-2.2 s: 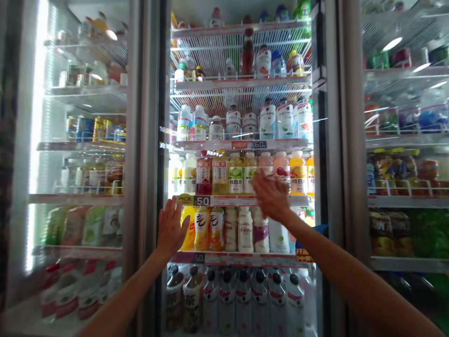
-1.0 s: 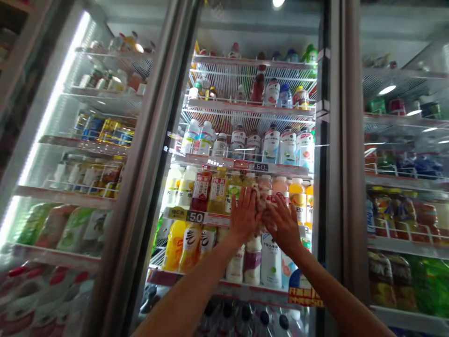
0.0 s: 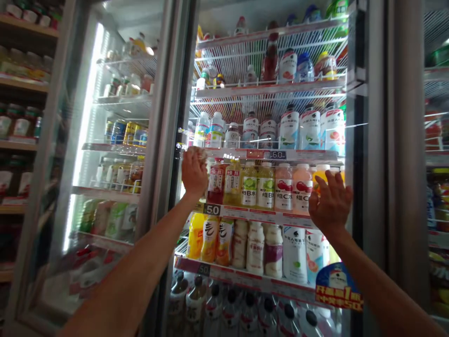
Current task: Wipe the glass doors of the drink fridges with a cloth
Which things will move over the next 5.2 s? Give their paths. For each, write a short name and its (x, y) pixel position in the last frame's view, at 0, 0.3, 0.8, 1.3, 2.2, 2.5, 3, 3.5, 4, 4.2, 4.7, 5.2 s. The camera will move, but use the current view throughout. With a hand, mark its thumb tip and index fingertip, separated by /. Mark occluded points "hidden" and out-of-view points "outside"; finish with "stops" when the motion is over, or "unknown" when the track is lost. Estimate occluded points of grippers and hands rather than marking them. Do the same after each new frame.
beige patterned cloth: (197, 158) (270, 194) (284, 187) (255, 188) (255, 194) (255, 180) (258, 205) (248, 204) (239, 208) (204, 181) (239, 204) (252, 203)
left hand: (210, 164)/(205, 150) (266, 193)/(278, 182) (283, 193)/(296, 181) (256, 194)/(266, 183) (256, 201)/(266, 189) (256, 188)/(260, 173) (254, 207)/(262, 196) (244, 210)/(252, 198) (238, 214)/(244, 202) (213, 191)/(206, 176) (238, 212)/(243, 197) (248, 208)/(256, 196)

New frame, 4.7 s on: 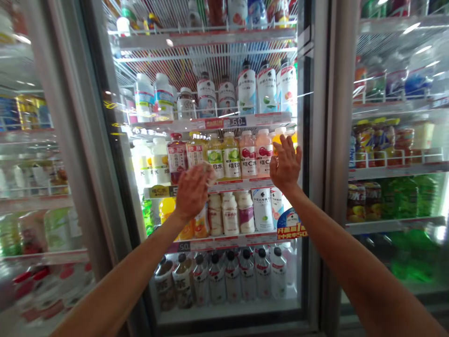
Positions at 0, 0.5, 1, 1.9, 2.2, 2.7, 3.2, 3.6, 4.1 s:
beige patterned cloth: (201, 178) (215, 174) (209, 173) (222, 177) (215, 157) (264, 191) (296, 211) (274, 209) (230, 235)
left hand: (201, 186)/(204, 170) (211, 181)/(217, 166) (211, 180)/(217, 167) (220, 182)/(229, 170) (216, 168)/(220, 153) (255, 193)/(269, 183) (291, 218)/(307, 210) (264, 211)/(283, 204) (225, 235)/(240, 230)
right hand: (273, 157)/(272, 142) (273, 158)/(272, 142) (274, 159)/(272, 143) (273, 159)/(272, 144) (273, 159)/(271, 144) (282, 161)/(281, 145) (330, 180)/(335, 161) (319, 194)/(322, 177) (269, 213)/(265, 198)

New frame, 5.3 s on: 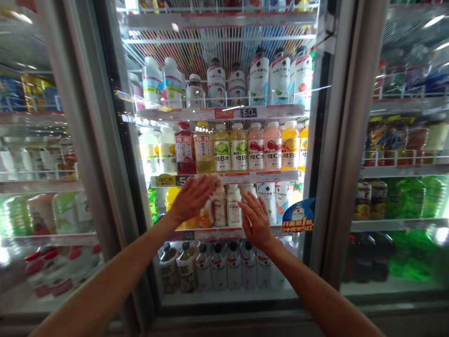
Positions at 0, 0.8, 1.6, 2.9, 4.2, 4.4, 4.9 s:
beige patterned cloth: (208, 188) (224, 204) (255, 180) (215, 255) (186, 201) (176, 221) (185, 238)
left hand: (207, 196)/(216, 187) (233, 210)/(227, 196) (190, 215)/(182, 197) (218, 251)/(212, 237) (151, 233)/(148, 218) (138, 242)/(136, 225) (142, 254)/(144, 237)
right hand: (247, 216)/(238, 203) (223, 222)/(223, 203) (254, 187)/(242, 178) (223, 242)/(218, 240) (180, 216)/(166, 206) (165, 230)/(152, 228) (179, 255)/(163, 252)

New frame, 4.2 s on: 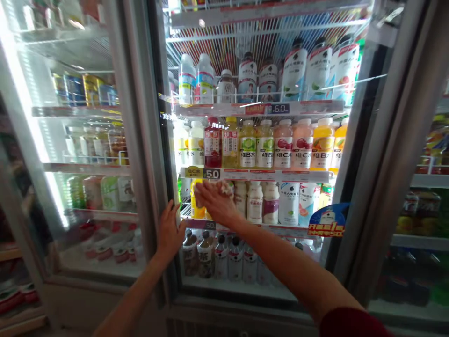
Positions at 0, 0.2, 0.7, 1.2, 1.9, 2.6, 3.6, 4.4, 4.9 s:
beige patterned cloth: (214, 192) (204, 209) (210, 226) (267, 207) (285, 250) (316, 229) (287, 224) (271, 214) (297, 187)
left hand: (182, 218)/(180, 204) (172, 223)/(170, 208) (175, 235)/(177, 220) (221, 248)/(226, 234) (250, 257)/(258, 242) (249, 260)/(257, 243) (227, 239)/(228, 221) (223, 236)/(225, 217) (210, 229)/(207, 211)
right hand: (208, 205)/(197, 195) (195, 216)/(184, 213) (205, 240)/(191, 236) (259, 225)/(248, 214) (286, 255)/(271, 249) (310, 239)/(300, 226) (291, 230)/(277, 219) (271, 219)/(258, 209) (288, 193)/(281, 179)

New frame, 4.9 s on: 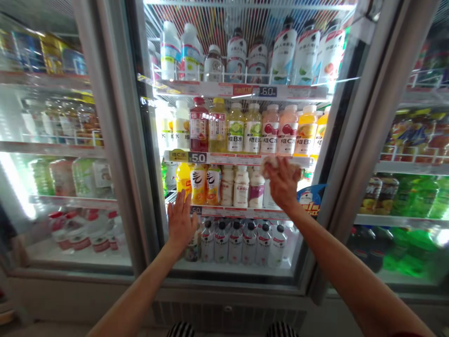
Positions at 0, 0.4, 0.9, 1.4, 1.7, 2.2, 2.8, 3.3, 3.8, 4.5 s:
beige patterned cloth: (280, 169) (264, 167) (263, 140) (192, 153) (169, 158) (174, 150) (205, 186) (273, 150) (303, 156) (315, 146)
left hand: (194, 211)/(191, 193) (183, 206)/(179, 189) (174, 203)/(170, 187) (157, 206)/(151, 188) (140, 209)/(133, 189) (145, 201)/(140, 181) (167, 194)/(168, 175) (199, 188)/(201, 171) (199, 188)/(202, 170) (205, 185)/(202, 168)
right hand: (272, 175)/(265, 162) (258, 171)/(252, 156) (251, 158)/(249, 139) (190, 168)/(176, 156) (166, 177)/(151, 167) (170, 170)/(155, 160) (205, 195)/(191, 191) (260, 170)/(259, 153) (280, 170)/(270, 156) (292, 163)/(301, 145)

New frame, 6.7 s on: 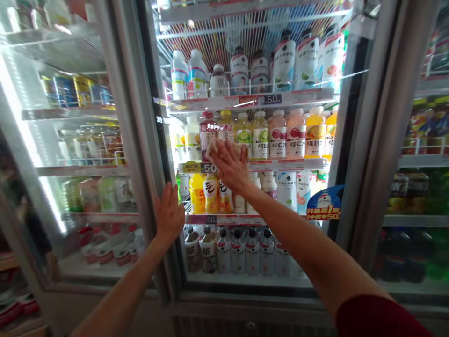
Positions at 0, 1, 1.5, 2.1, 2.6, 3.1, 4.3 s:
beige patterned cloth: (222, 153) (226, 158) (353, 116) (260, 132) (249, 100) (184, 140) (283, 227)
left hand: (182, 203)/(178, 186) (189, 183)/(184, 165) (217, 158)/(207, 142) (200, 147)/(193, 133) (182, 150)/(176, 137) (173, 158)/(163, 143) (249, 229)/(254, 214)
right hand: (217, 173)/(207, 158) (229, 167)/(215, 156) (324, 133)/(334, 116) (258, 144)/(249, 127) (230, 121)/(227, 100) (189, 154)/(172, 145) (285, 232)/(272, 222)

